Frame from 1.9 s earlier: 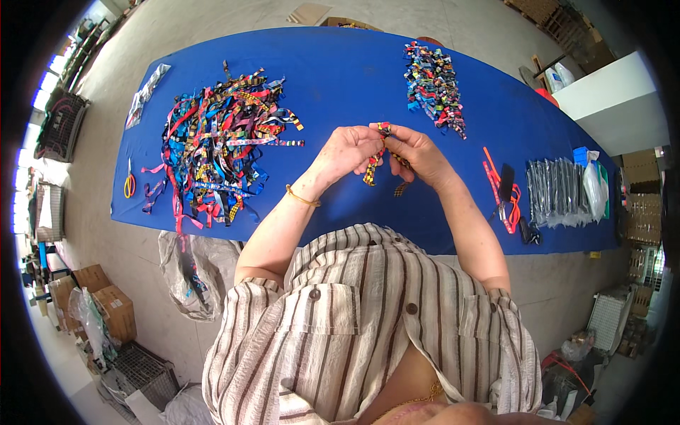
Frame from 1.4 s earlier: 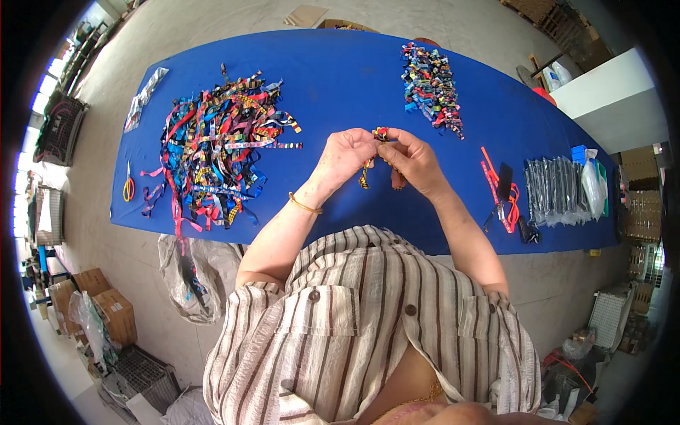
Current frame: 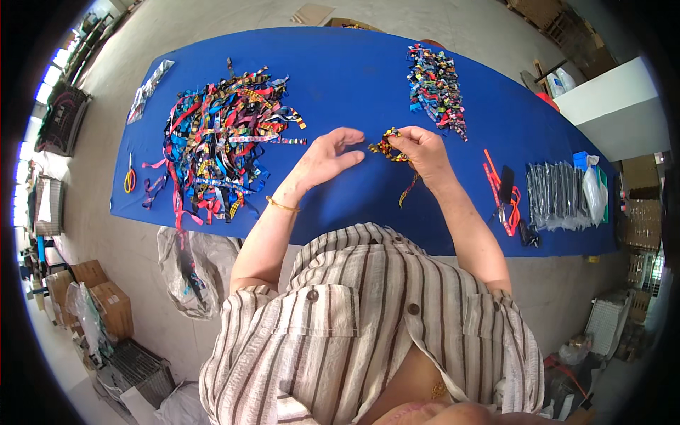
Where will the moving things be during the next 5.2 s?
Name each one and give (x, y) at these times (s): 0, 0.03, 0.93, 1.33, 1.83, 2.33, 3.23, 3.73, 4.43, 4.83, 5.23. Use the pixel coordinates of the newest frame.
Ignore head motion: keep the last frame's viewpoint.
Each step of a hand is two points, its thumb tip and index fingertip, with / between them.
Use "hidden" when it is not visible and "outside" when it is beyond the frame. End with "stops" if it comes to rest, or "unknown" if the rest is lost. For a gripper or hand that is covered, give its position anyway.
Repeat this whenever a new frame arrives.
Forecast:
yellow and black checkered ribbon: (391, 151) (392, 151) (373, 138) (371, 139) (370, 141) (387, 160) (370, 146) (383, 153) (401, 156) (427, 157) (439, 154)
left hand: (360, 158)/(361, 140) (366, 153)/(366, 132) (364, 122)/(367, 131) (361, 121)/(367, 131) (360, 120)/(366, 128) (387, 150)/(383, 158) (366, 122)/(367, 129) (376, 130)/(377, 135) (399, 146)/(400, 152) (425, 135)/(423, 147) (435, 132)/(435, 137)
right hand: (392, 137)/(390, 137) (390, 138)/(388, 138) (385, 163)/(379, 165) (384, 166)/(383, 167) (387, 166)/(385, 158) (396, 138)/(395, 144) (381, 179)/(381, 170) (397, 152)/(394, 152) (414, 142)/(404, 143) (437, 144)/(429, 144) (455, 138)/(449, 142)

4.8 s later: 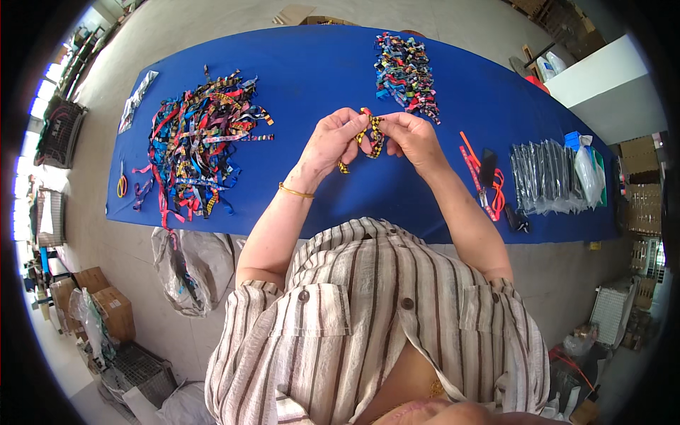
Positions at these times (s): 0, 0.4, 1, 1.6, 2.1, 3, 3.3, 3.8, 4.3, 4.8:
yellow and black checkered ribbon: (373, 137) (387, 133) (384, 135) (365, 138) (372, 135) (375, 140) (374, 137) (375, 144) stops
left hand: (366, 115)/(366, 127) (378, 110)/(380, 116) (374, 125)/(376, 133) (363, 123)/(367, 129) (367, 120)/(370, 127) (369, 123)/(371, 131) (369, 125)/(364, 127) (372, 137)/(370, 134) (379, 145)/(375, 141) (373, 145)/(367, 142)
right hand: (382, 123)/(377, 124) (404, 116)/(400, 121) (393, 118)/(393, 128) (380, 127)/(373, 130) (383, 129)/(383, 132) (388, 130)/(385, 133) (384, 132)/(380, 133) (380, 141)/(383, 128) (385, 134)/(384, 136) (385, 139)/(385, 135)

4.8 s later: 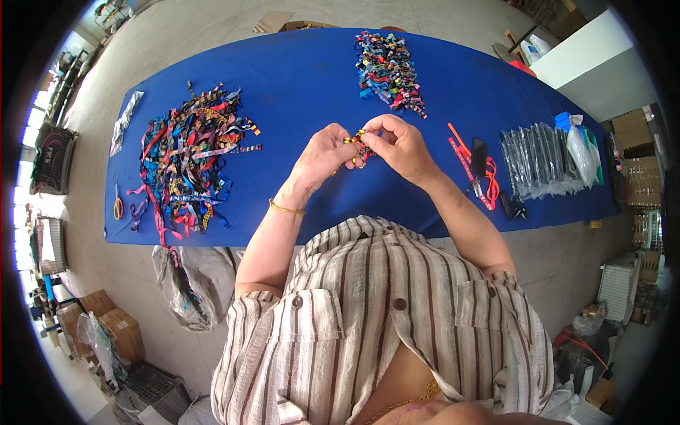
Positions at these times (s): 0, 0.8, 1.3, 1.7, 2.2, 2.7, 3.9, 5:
yellow and black checkered ribbon: (359, 147) (356, 153) (359, 152) (361, 156) (372, 160) (374, 158) (385, 154) (391, 136)
left hand: (356, 146)/(350, 144) (357, 159)/(344, 151) (356, 159)/(343, 155) (354, 162)/(343, 159) (366, 165)/(353, 161) (376, 165)/(357, 160) (369, 152)/(365, 155) (382, 152)/(386, 145)
right hand: (367, 139)/(367, 135) (370, 162)/(369, 150) (365, 157)/(363, 151) (368, 165)/(372, 162) (375, 172)/(376, 170) (381, 168)/(383, 170) (386, 136)/(381, 157) (406, 121)/(405, 121)

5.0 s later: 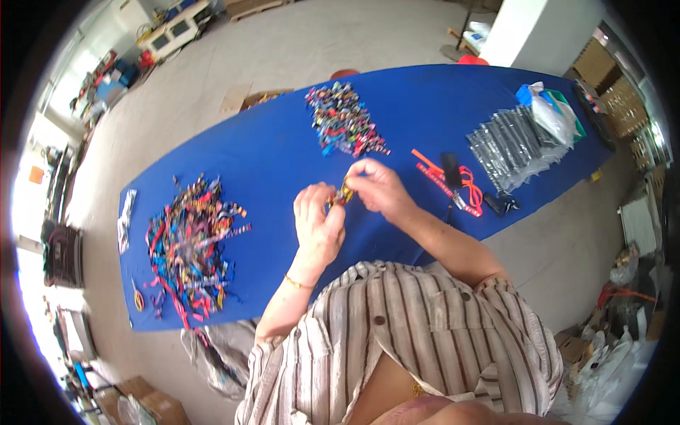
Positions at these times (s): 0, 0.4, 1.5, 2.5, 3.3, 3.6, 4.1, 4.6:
yellow and black checkered ribbon: (341, 197) (339, 191) (326, 214) (330, 215) (333, 212) (336, 217) (345, 227) (331, 216)
left hand: (338, 214)/(337, 207) (330, 211)/(330, 189) (324, 216)/(324, 211) (333, 216)/(333, 212) (324, 211)/(328, 212) (330, 213)/(330, 214) (337, 221)/(341, 218) (320, 209)/(327, 213)
right hand: (351, 178)/(350, 178) (347, 185)/(347, 183) (335, 203)/(332, 199) (344, 194)/(346, 189) (336, 203)/(336, 206) (342, 204)/(341, 206) (330, 210)/(332, 212) (343, 209)/(337, 206)

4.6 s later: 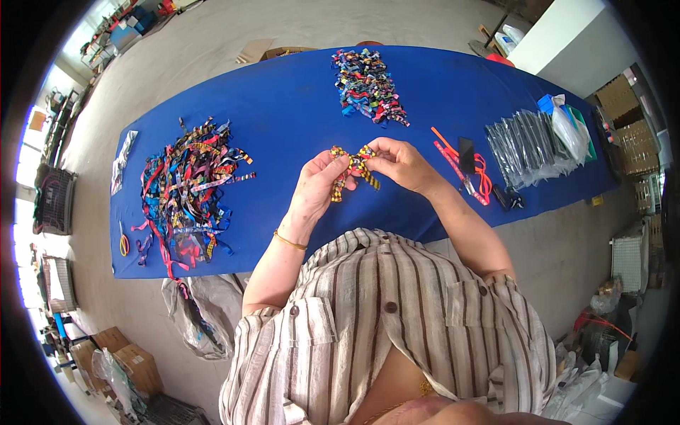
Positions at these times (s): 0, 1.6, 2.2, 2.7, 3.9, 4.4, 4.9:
yellow and black checkered ribbon: (355, 166) (369, 185) (361, 172) (362, 174) (364, 168) (354, 167) (344, 167)
left hand: (344, 156)/(350, 162) (364, 174)/(364, 181) (351, 164)/(344, 159) (356, 175)/(357, 163) (354, 168)/(348, 171) (332, 158)/(341, 158) (327, 163)/(332, 167)
right hand: (368, 162)/(361, 158) (357, 161)/(359, 164) (371, 165)/(375, 168) (380, 146)/(378, 147) (377, 162)/(364, 150) (369, 153)/(354, 147) (361, 158)/(348, 150)

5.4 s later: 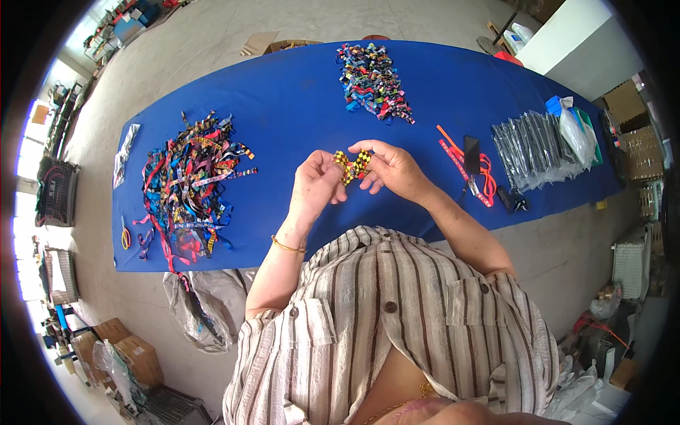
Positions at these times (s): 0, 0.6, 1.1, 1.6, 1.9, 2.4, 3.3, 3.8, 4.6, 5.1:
yellow and black checkered ribbon: (353, 167) (358, 167) (354, 168) (354, 169) (356, 171) (361, 172) (354, 170) (354, 184) (387, 197) (389, 203)
left hand: (339, 164)/(340, 170) (340, 155)/(348, 164) (340, 158)/(357, 160) (336, 155)/(349, 164) (338, 158)/(351, 170) (361, 171)/(356, 179) (342, 183)/(344, 185) (352, 190)/(351, 188) (383, 202)/(378, 207) (387, 211)/(384, 211)
right hand: (369, 157)/(353, 149) (375, 157)/(363, 153) (371, 152)/(356, 158) (371, 153)/(357, 159) (369, 163)/(361, 165) (367, 166)/(366, 168) (360, 164)/(361, 167) (358, 180)/(361, 181) (397, 199)/(399, 193) (399, 200)/(401, 196)

